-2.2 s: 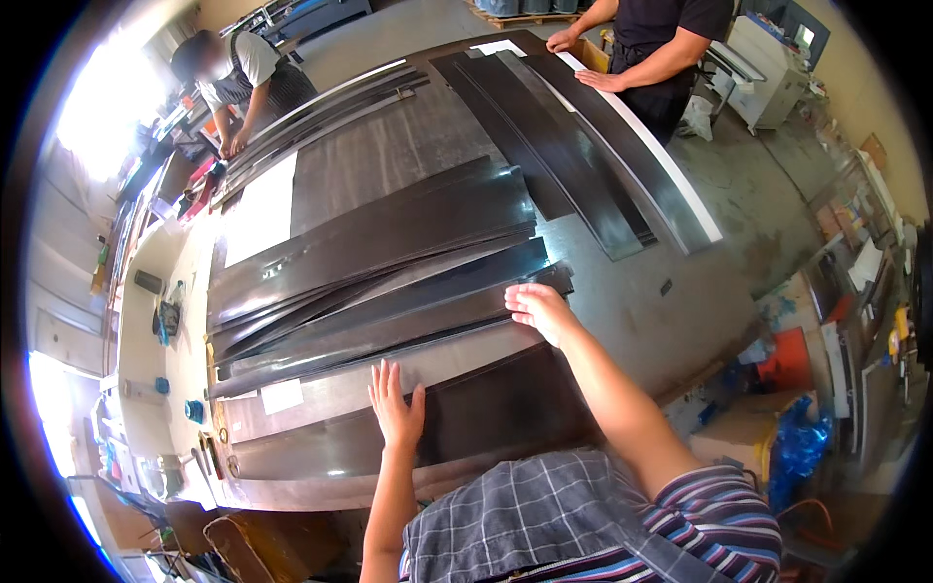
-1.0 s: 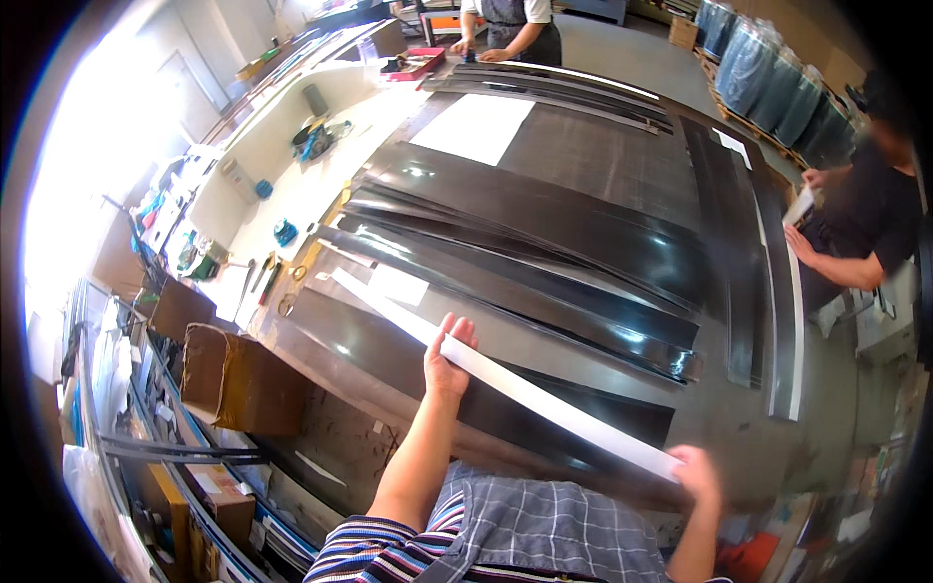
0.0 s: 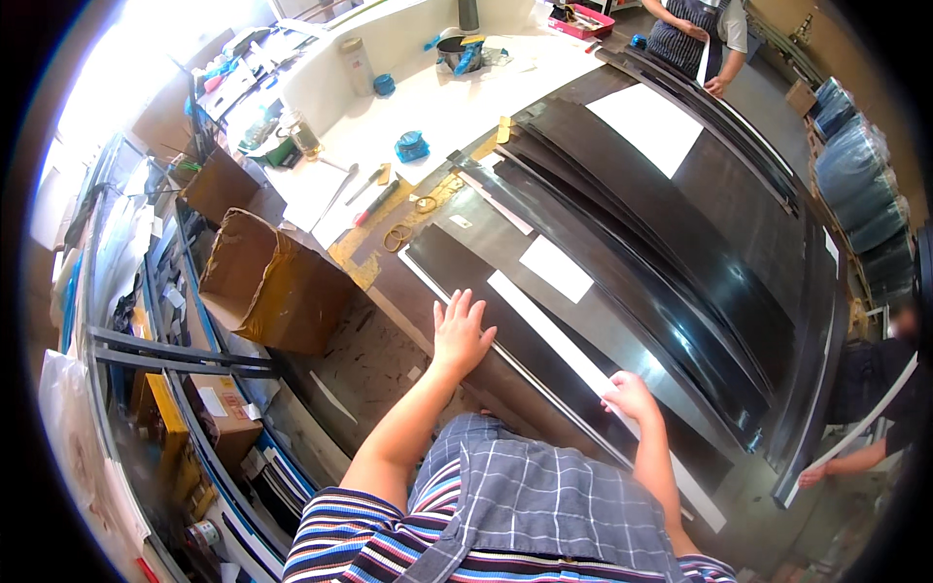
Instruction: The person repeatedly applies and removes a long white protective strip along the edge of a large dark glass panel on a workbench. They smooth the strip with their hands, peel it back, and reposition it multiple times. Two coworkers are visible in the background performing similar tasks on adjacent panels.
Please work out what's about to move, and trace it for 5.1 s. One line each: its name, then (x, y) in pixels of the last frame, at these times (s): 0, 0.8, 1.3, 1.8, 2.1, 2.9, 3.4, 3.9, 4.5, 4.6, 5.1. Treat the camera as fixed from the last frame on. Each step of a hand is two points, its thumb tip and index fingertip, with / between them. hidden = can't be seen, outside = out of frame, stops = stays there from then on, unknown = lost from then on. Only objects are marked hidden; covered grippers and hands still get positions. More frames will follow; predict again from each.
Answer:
long white-backed strip: (595, 377) (533, 350) (534, 349) (528, 347) (525, 342) (556, 376) (561, 382) (563, 384) (570, 387) (577, 390) (598, 409)
left hand: (491, 331)/(481, 302) (488, 325)/(472, 295) (478, 312)/(463, 285) (464, 299)/(450, 276) (446, 288)/(443, 274) (447, 281)/(435, 267) (443, 280)/(431, 265) (439, 278)/(428, 263) (462, 288)/(460, 271) (522, 337)/(522, 328) (574, 385)/(558, 379)
right hand: (602, 393)/(604, 390) (541, 353)/(541, 355) (542, 354)/(543, 357) (541, 354)/(542, 356) (540, 352)/(540, 355) (616, 432)/(626, 439) (612, 427)/(621, 432) (608, 425)/(618, 430) (608, 424)/(616, 427) (609, 424)/(617, 426) (657, 471)/(662, 472)

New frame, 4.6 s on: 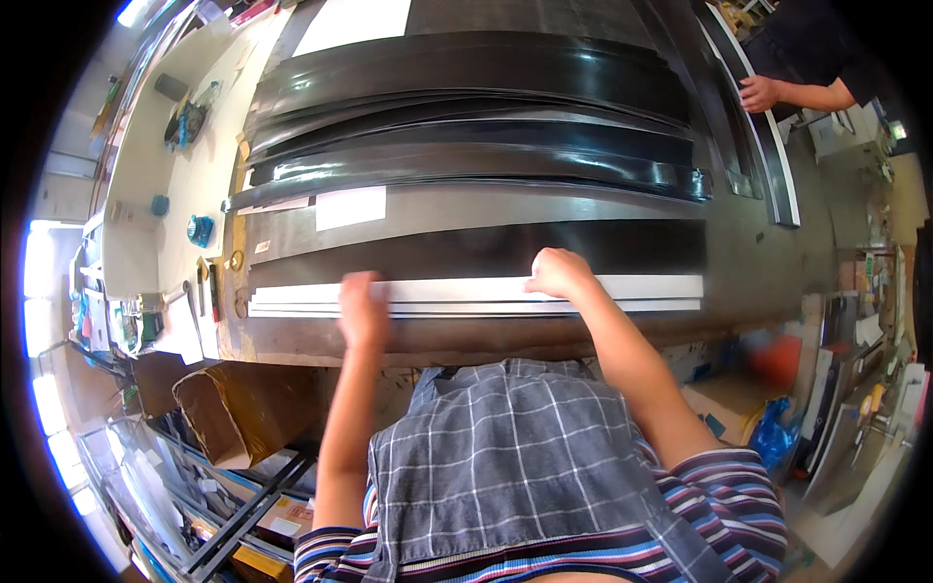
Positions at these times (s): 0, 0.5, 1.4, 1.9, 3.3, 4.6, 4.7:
long white-backed strip: (466, 289) (501, 289) (533, 291) (533, 290) (512, 300) hidden hidden
wide glossy black sheet: (466, 63) (466, 63) (466, 63) (466, 63) (463, 93) (463, 278) (465, 276)
left hand: (383, 287)/(375, 280) (464, 284)/(442, 294) (590, 294)/(571, 299) (590, 299)/(571, 302) (588, 278)/(581, 279) (377, 303)/(363, 309) (370, 312)/(346, 318)
right hand: (530, 290)/(543, 283) (626, 291)/(636, 287) (659, 290)/(669, 287) (689, 295)/(705, 303) (646, 81)/(644, 75) (677, 249)/(675, 245) (674, 249)/(676, 248)

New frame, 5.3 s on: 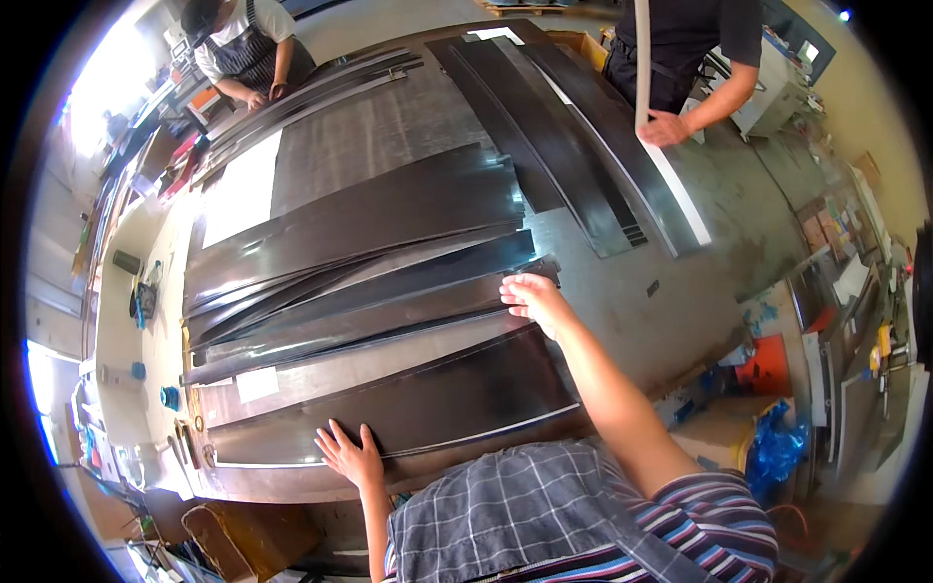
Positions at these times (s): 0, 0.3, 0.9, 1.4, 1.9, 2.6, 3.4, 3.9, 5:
long white-backed strip: (364, 316) (363, 314) (351, 319) (331, 346) (422, 398) (376, 402) (339, 420) (339, 422) (363, 429)
left hand: (364, 431)/(330, 422) (366, 421)/(333, 409) (410, 385)/(378, 365) (396, 362)/(413, 347) (294, 408)/(297, 391) (282, 449)/(261, 445) (281, 451)/(258, 443) (273, 450)/(251, 443) (252, 450)/(243, 446)
right hand: (512, 283)/(506, 283) (509, 273)/(504, 273) (488, 281)/(490, 275) (516, 345)/(510, 346) (662, 340)/(664, 325) (370, 405)/(375, 402) (333, 423)/(338, 421) (333, 424)/(338, 422) (412, 423)/(427, 415)

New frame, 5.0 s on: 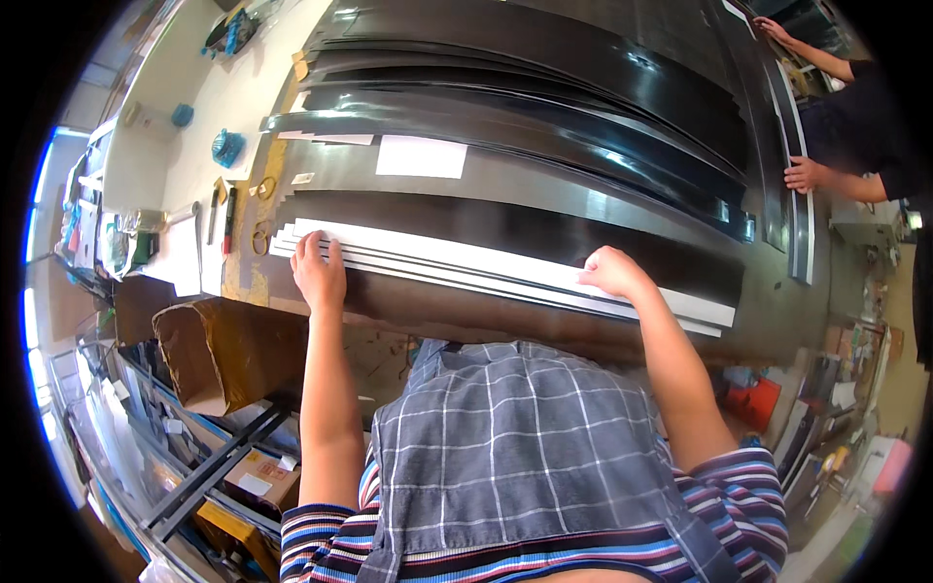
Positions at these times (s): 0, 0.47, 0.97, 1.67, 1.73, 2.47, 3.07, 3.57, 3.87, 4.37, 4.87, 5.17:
long white-backed strip: (503, 265) (529, 268) (563, 271) (668, 286) (666, 286) (739, 303) (693, 310) (661, 312) stops
left hand: (333, 243)/(320, 234) (337, 242)/(321, 232) (451, 253)/(443, 244) (500, 262)/(476, 264) (495, 261)/(474, 264) (638, 296)/(621, 297) (632, 302)/(617, 302) (633, 302)/(618, 303) (632, 302)/(616, 303) (685, 320)/(679, 320) (722, 334)/(719, 338) (727, 335)/(724, 341)
right hand: (582, 283)/(593, 282) (580, 281)/(592, 282) (560, 273)/(572, 275) (693, 307)/(700, 307) (693, 307)/(700, 307) (696, 312)/(707, 312) (732, 300)/(739, 295) (741, 277)/(753, 263) (716, 291)/(732, 280) (757, 256)/(760, 221) (649, 357)/(630, 335) (648, 359)/(626, 342)

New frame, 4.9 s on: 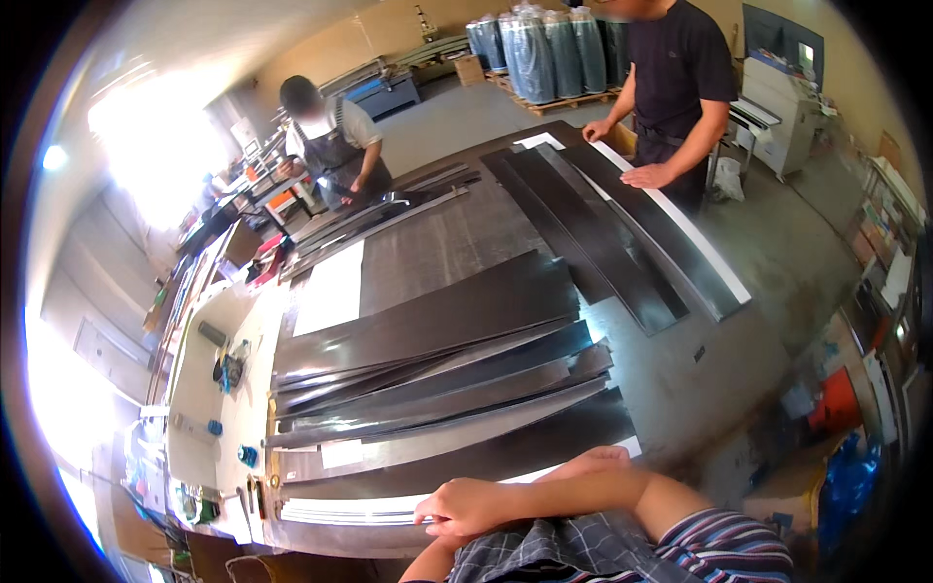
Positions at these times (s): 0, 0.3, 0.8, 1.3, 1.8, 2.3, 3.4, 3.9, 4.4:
wide glossy black sheet: (474, 463) (474, 463) (474, 463) (474, 463) (474, 463) (474, 463) (474, 463) (451, 460) (486, 484)
long white-backed strip: (408, 504) (408, 504) (408, 504) (408, 504) (408, 504) (408, 504) (408, 504) (408, 504) (373, 493)
stack of black sheets with white strips: (401, 519) (401, 519) (401, 519) (401, 519) (401, 519) (401, 519) (401, 519) (362, 523) (413, 511)
left hand: (590, 472)/(597, 476) (593, 472)/(603, 475) (592, 472)/(602, 478) (588, 466)/(601, 473) (587, 463)/(602, 468) (580, 470)/(596, 465) (437, 485)/(440, 478) (299, 521)/(299, 524) (289, 519)/(285, 520)
right hand: (432, 532)/(420, 522) (428, 533)/(418, 526) (429, 535)/(420, 529) (433, 536)/(422, 529) (535, 559)/(508, 553) outside (481, 446)/(475, 434) (491, 447)/(488, 436) (493, 457)/(491, 447)

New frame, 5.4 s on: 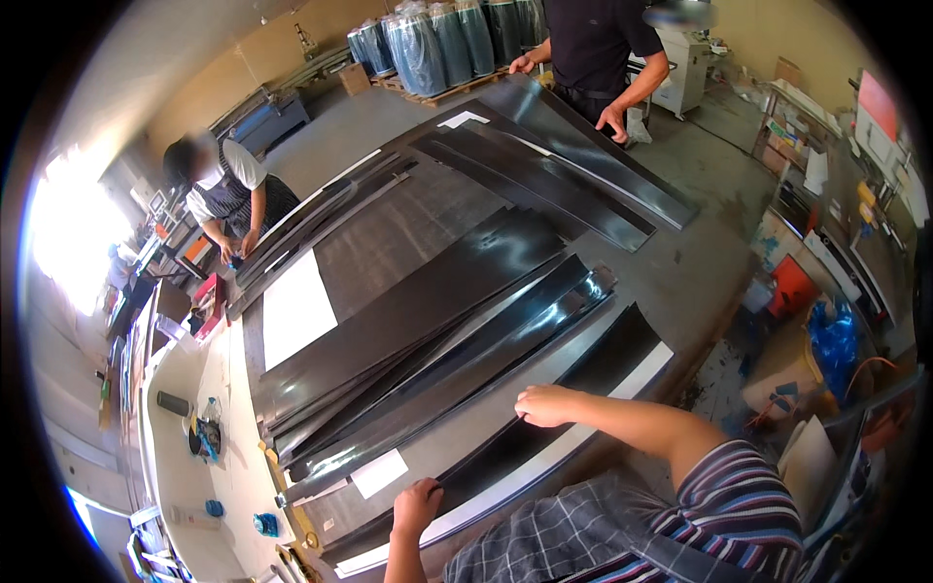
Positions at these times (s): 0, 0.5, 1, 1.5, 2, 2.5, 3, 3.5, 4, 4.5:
wide glossy black sheet: (503, 456) (504, 472) (510, 479) (516, 477) (514, 460) (521, 459) (513, 465) (526, 458) stops
long white-backed strip: (518, 480) (521, 495) (517, 493) (517, 484) (532, 486) (534, 486) (527, 489) (547, 467) (578, 372) (578, 372)
stack of black sheets with white strips: (507, 465) (507, 483) (509, 489) (516, 484) (520, 471) (525, 469) (518, 474) (533, 464) (522, 471) (522, 471)
wide glossy black sheet: (408, 306) (408, 306) (408, 306) (408, 306) (408, 306) (408, 306) (408, 306) (408, 306) (412, 321) (411, 334)
left hand: (441, 492)/(436, 487) (449, 501)/(445, 487) (451, 515)/(453, 508) (459, 525)/(459, 522) (456, 501)/(456, 490) (352, 563)/(334, 571) (345, 567)/(336, 573) (418, 525)/(394, 517) (557, 426)/(563, 418) (550, 417)/(554, 406)
right hand: (525, 417)/(523, 414) (552, 427)/(549, 414) (581, 423)/(578, 425) (591, 426)/(593, 429) (577, 405)/(575, 404) (659, 337)/(673, 325) (641, 348)/(655, 342) (638, 334)/(647, 326) (565, 246)/(561, 253) (532, 233)/(536, 237)

